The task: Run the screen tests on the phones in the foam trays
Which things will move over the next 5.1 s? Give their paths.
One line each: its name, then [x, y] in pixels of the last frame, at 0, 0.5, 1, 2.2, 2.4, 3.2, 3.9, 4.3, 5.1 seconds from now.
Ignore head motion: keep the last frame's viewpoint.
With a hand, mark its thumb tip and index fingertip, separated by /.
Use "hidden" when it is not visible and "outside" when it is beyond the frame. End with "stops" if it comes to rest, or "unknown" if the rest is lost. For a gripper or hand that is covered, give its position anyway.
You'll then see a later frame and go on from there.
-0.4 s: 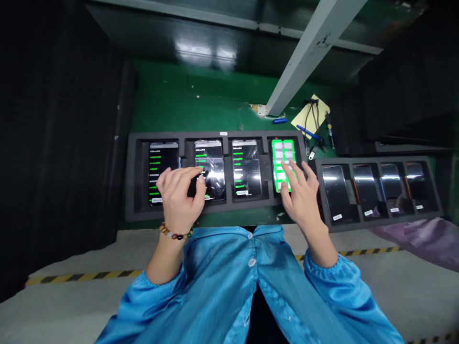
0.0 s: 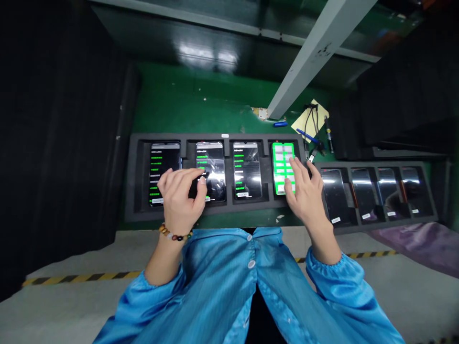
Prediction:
left hand: [202, 182]/[206, 174] [201, 181]/[205, 174] [201, 181]/[205, 174] [190, 180]/[191, 172] [148, 177]/[138, 165] [203, 187]/[211, 174] [238, 180]/[245, 163] [191, 184]/[195, 163] [210, 178]/[217, 162]
right hand: [288, 181]/[290, 159] [282, 171]/[280, 150] [287, 172]/[282, 153] [298, 166]/[296, 150] [298, 166]/[296, 149] [288, 185]/[280, 169] [254, 176]/[245, 162] [274, 188]/[265, 172] [254, 177]/[246, 164]

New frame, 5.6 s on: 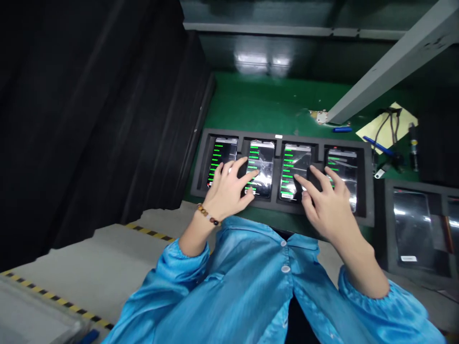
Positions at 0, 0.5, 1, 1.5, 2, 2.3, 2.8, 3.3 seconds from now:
left hand: [248, 187]/[258, 171] [254, 177]/[261, 161] [256, 174]/[262, 160] [206, 170]/[211, 158] [209, 171]/[215, 160] [212, 172]/[217, 160] stops
right hand: [308, 193]/[299, 177] [309, 177]/[303, 162] [303, 175]/[298, 162] [340, 191]/[335, 170] [344, 190]/[338, 173] [295, 191]/[283, 174] [307, 189]/[295, 171] [358, 187]/[347, 169]

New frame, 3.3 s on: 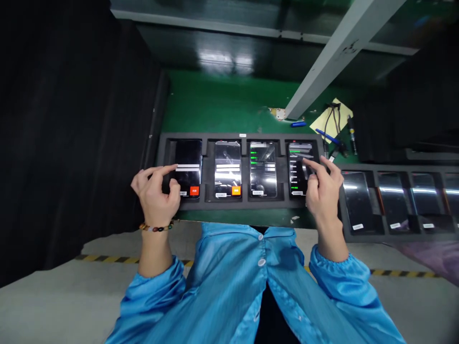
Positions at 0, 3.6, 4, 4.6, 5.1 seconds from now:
left hand: [174, 180]/[177, 168] [162, 173]/[159, 158] [186, 172]/[178, 157] [173, 169]/[164, 159] [181, 169]/[161, 156]

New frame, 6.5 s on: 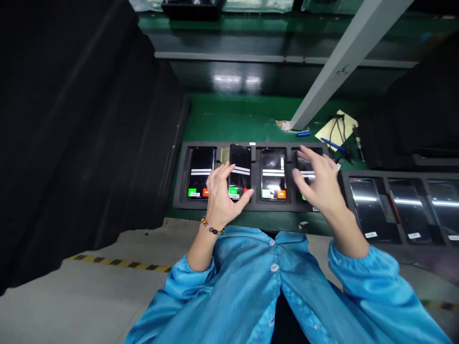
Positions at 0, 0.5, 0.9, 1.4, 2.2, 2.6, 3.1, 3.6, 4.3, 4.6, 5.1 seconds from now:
left hand: [250, 189]/[235, 165] [223, 197]/[222, 182] [217, 205]/[214, 191] [197, 193]/[190, 183] [192, 173]/[190, 166] [192, 172]/[190, 167] [186, 172]/[182, 161] [192, 172]/[183, 158] [212, 167]/[201, 146] [210, 158]/[200, 143] [210, 155]/[202, 143]
right hand: [293, 175]/[297, 150] [281, 212]/[266, 191] [299, 194]/[292, 173] [332, 192]/[329, 173] [320, 181]/[315, 166] [311, 185]/[303, 170] [263, 189]/[252, 177] [315, 175]/[314, 159] [309, 169]/[317, 160] [313, 169]/[315, 163] [320, 167]/[319, 164]

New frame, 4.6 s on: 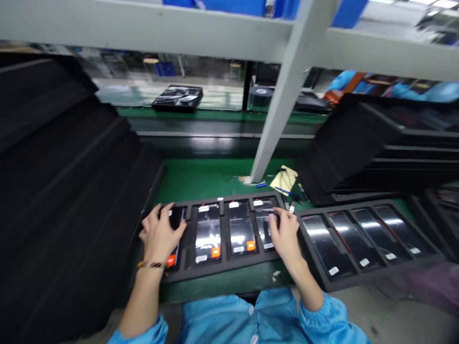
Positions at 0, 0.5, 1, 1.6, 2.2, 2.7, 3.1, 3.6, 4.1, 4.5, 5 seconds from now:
left hand: [182, 218]/[173, 205] [183, 215]/[175, 205] [182, 223]/[173, 204] [221, 221]/[211, 201] [231, 211]/[221, 187] [217, 214]/[214, 197] [214, 219]/[217, 200] [155, 240]/[158, 228] [152, 241]/[157, 226] [158, 240]/[164, 226] [165, 239]/[172, 227]
right hand: [272, 217]/[273, 210] [275, 214]/[276, 211] [271, 220]/[279, 214] [245, 227]/[250, 214] [230, 224]/[243, 210] [236, 222]/[244, 215] [233, 226]/[243, 219] [279, 231]/[277, 217] [281, 230]/[273, 218] stops

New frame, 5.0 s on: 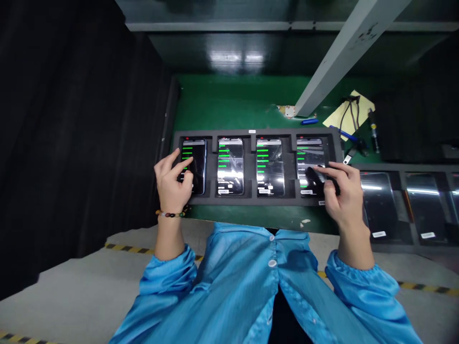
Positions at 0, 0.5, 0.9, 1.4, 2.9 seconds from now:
left hand: [188, 171]/[193, 160] [174, 181]/[183, 167] [171, 181]/[184, 167] [213, 180]/[224, 167] [184, 174]/[190, 160]
right hand: [330, 182]/[319, 169] [278, 184]/[267, 171] [277, 172]/[268, 160] [324, 178]/[313, 162] [324, 182]/[313, 169]

